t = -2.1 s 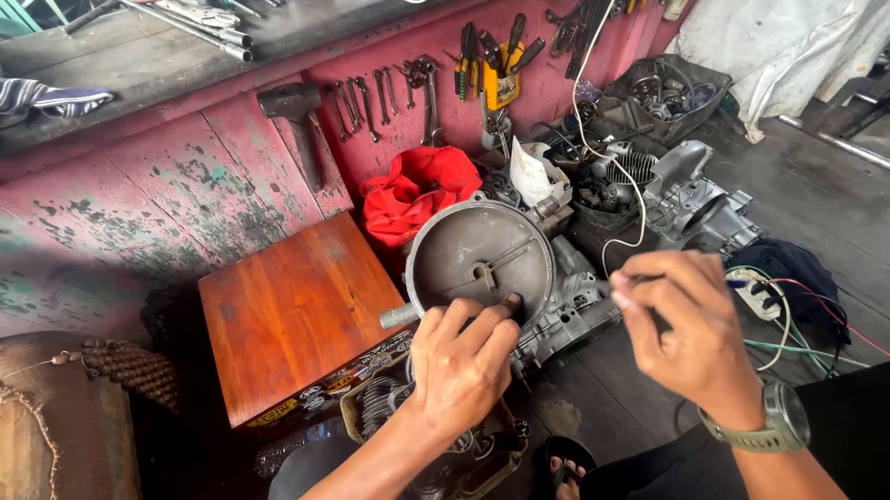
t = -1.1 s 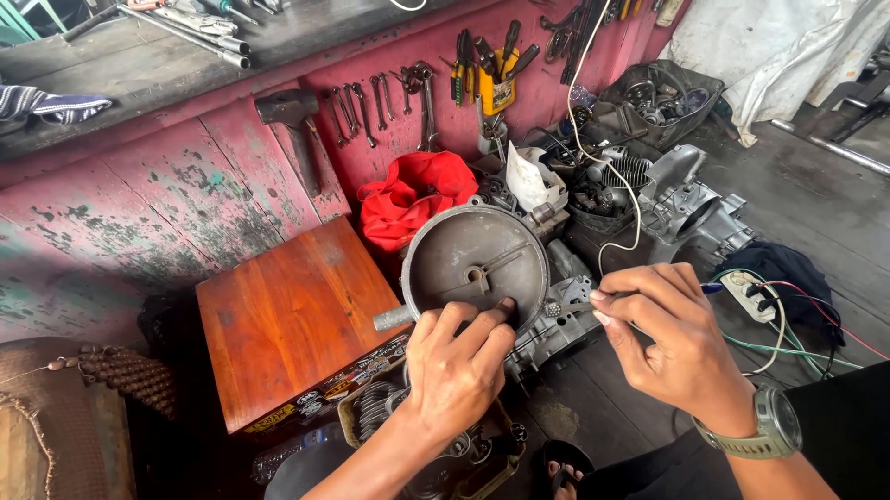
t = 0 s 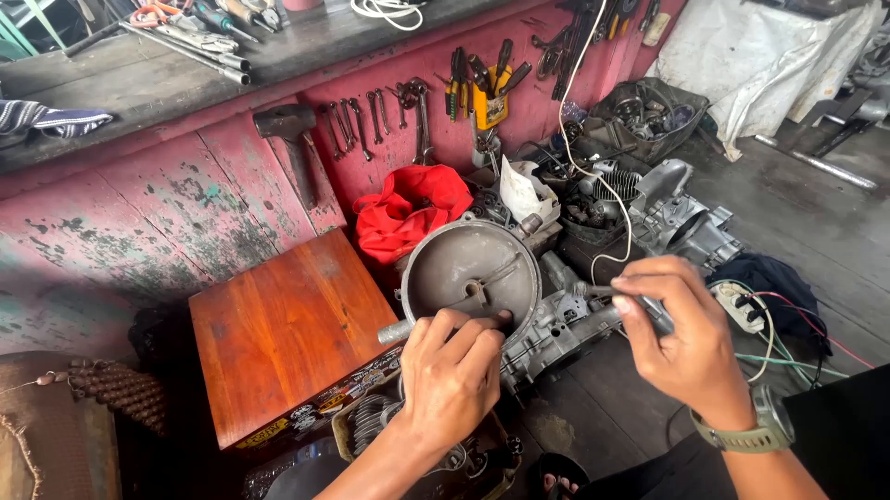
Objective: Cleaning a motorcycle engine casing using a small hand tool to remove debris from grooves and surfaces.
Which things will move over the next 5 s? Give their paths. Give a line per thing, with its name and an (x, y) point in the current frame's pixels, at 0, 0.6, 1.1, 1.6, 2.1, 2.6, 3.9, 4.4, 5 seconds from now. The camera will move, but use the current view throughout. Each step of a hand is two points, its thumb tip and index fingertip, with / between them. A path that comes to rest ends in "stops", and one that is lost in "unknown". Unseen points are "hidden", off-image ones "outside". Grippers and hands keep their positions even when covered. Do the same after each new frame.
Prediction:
round grey metal engine cover: (470, 282) (532, 351) (525, 352) (535, 364) (530, 360) (521, 339) (527, 367) stops
small wire brush with blue handle: (642, 297) (616, 305) (610, 307) (632, 286) (624, 294) (615, 292) (584, 303) stops
left hand: (484, 330)/(490, 350) (518, 342)/(506, 338) (518, 346)/(507, 338) (511, 347)/(505, 346) (505, 341)/(504, 337) (481, 323)/(484, 321) (467, 333)/(554, 342) (469, 331)/(549, 338) (468, 330)/(544, 333)
right hand: (622, 299)/(621, 289) (596, 313)/(592, 306) (586, 320)/(589, 321) (620, 290)/(617, 278) (609, 299)/(606, 288) (597, 297)/(594, 275) (565, 312)/(563, 302) stops

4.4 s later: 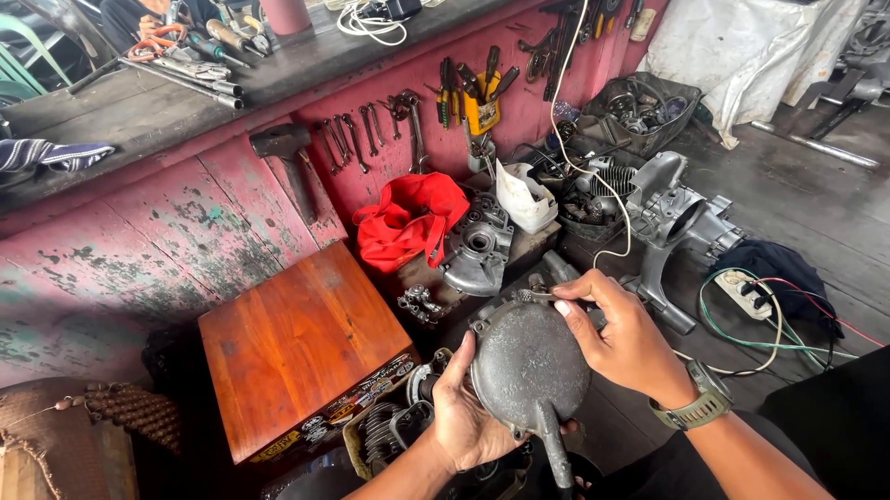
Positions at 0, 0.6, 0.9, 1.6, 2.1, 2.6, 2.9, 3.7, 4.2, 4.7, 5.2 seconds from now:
small wire brush with blue handle: (581, 297) (580, 297) (581, 296) (575, 310) (585, 306) (590, 308) (598, 316) (595, 308) (587, 313) (594, 301) (578, 305)
right hand: (562, 309)/(562, 300) (563, 309)/(562, 298) (563, 307)/(558, 296) (560, 317)/(552, 303) (572, 310)/(562, 305) (583, 311)/(568, 306) (589, 317)/(576, 315) (594, 311)/(578, 307) (583, 317)/(571, 312) (586, 310)/(574, 304) (569, 315)/(556, 307)

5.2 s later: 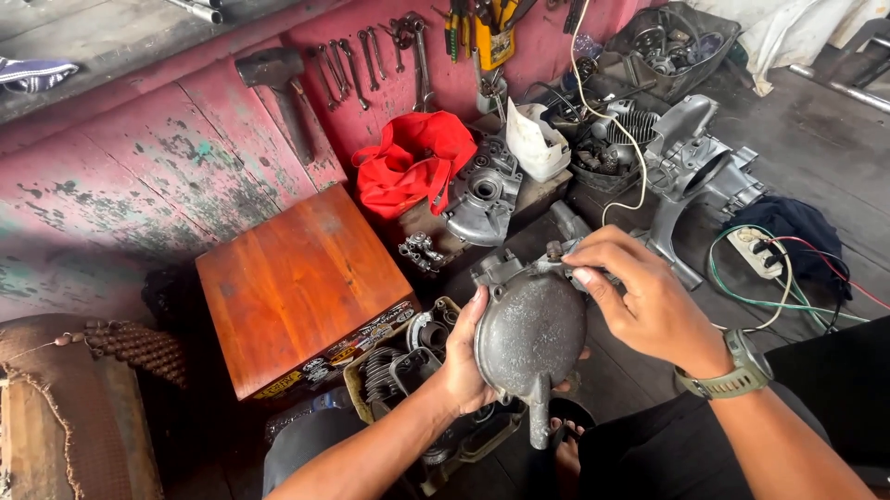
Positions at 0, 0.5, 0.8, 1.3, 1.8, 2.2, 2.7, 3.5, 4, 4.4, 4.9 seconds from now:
small wire brush with blue handle: (591, 264) (596, 263) (596, 262) (601, 263) (596, 269) (604, 266) (608, 258) (594, 270) (586, 292) (599, 275) (583, 290)
left hand: (481, 286)/(560, 290) (493, 291)/(563, 305) (498, 296)/(562, 318) (505, 297)/(559, 310) (507, 291)/(564, 313) (505, 288)/(567, 305) (501, 289)/(561, 322) (516, 277)/(560, 301) (513, 270)/(559, 294) (517, 265)/(556, 293) (511, 269)/(549, 298)
right hand: (582, 274)/(567, 265) (587, 273)/(572, 265) (582, 281)/(577, 275) (583, 281)/(587, 285) (567, 301)/(572, 299) (575, 293)/(582, 296) (587, 275)/(590, 276) (569, 285)/(569, 290) (549, 318)/(550, 323) (557, 305)/(563, 311) (542, 318)/(546, 323)

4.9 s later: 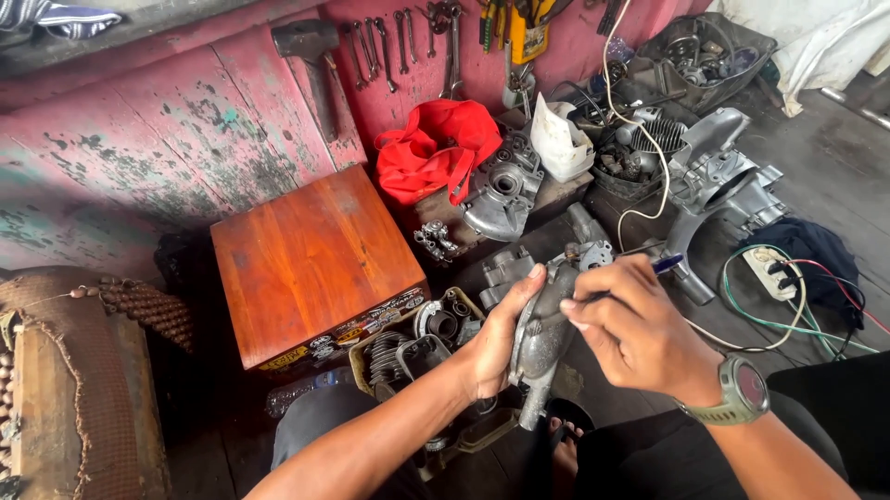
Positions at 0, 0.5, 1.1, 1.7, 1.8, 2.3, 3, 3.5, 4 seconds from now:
round grey metal engine cover: (544, 326) (545, 355) (626, 273) hidden hidden hidden hidden hidden hidden
small wire brush with blue handle: (617, 289) (610, 316) (709, 280) (437, 237) (423, 234) (387, 173) (389, 154) (399, 166) (424, 261)
orange-brown wooden box lid: (314, 262) (314, 262) (314, 262) (298, 244) (295, 239) (264, 205) (251, 202) (261, 209) (316, 245)
left hand: (547, 261)/(576, 295) (561, 305)/(587, 299) (359, 307)/(330, 280) (299, 337)/(285, 313) (288, 324)/(274, 304) (278, 299)/(271, 299) (292, 300)/(302, 290) (278, 321)/(278, 307) (329, 467)/(329, 455)
right hand: (573, 313)/(575, 318) (591, 314)/(568, 300) (673, 264)/(672, 251) (424, 274)/(427, 254) (405, 275)/(404, 251) (358, 192)/(361, 174) (349, 182)/(373, 170) (366, 188)/(384, 181) (412, 271)/(419, 252)

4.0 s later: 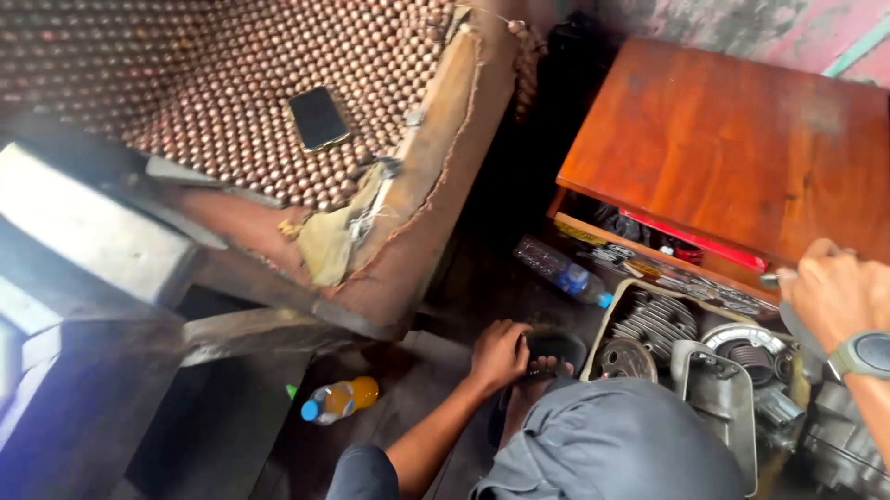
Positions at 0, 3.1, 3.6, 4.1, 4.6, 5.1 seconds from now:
small wire brush with blue handle: (820, 281) outside outside outside outside outside
orange-brown wooden box lid: (744, 156) (735, 185) stops
right hand: (784, 271)/(832, 267) outside outside unknown

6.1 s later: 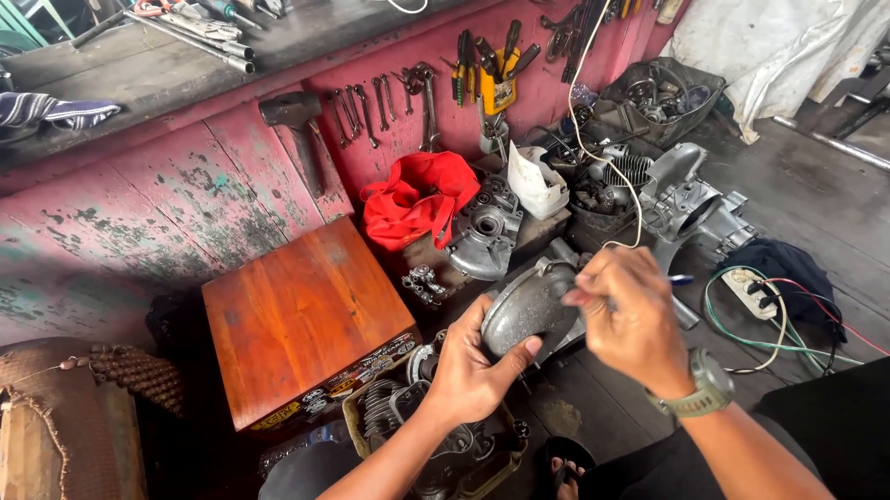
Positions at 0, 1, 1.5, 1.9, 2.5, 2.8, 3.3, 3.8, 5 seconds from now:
small wire brush with blue handle: (626, 289) (630, 290) (629, 284) (624, 298) (610, 279) (608, 276) (593, 280) (592, 277) (620, 281)
left hand: (537, 339)/(515, 330) (537, 341)/(521, 323) (537, 341)/(519, 327) (543, 350)/(528, 331) (544, 346)/(526, 325) (543, 346)/(522, 331) (540, 342)/(517, 331) (534, 344)/(518, 326) (544, 344)/(536, 309)
right hand: (582, 280)/(592, 302) (587, 289)/(584, 307) (575, 286)/(584, 305) (553, 297)/(573, 311) (573, 285)/(558, 277) (560, 291)/(552, 281) (568, 284)/(551, 281) (551, 295)/(551, 293) (573, 286)/(559, 280)

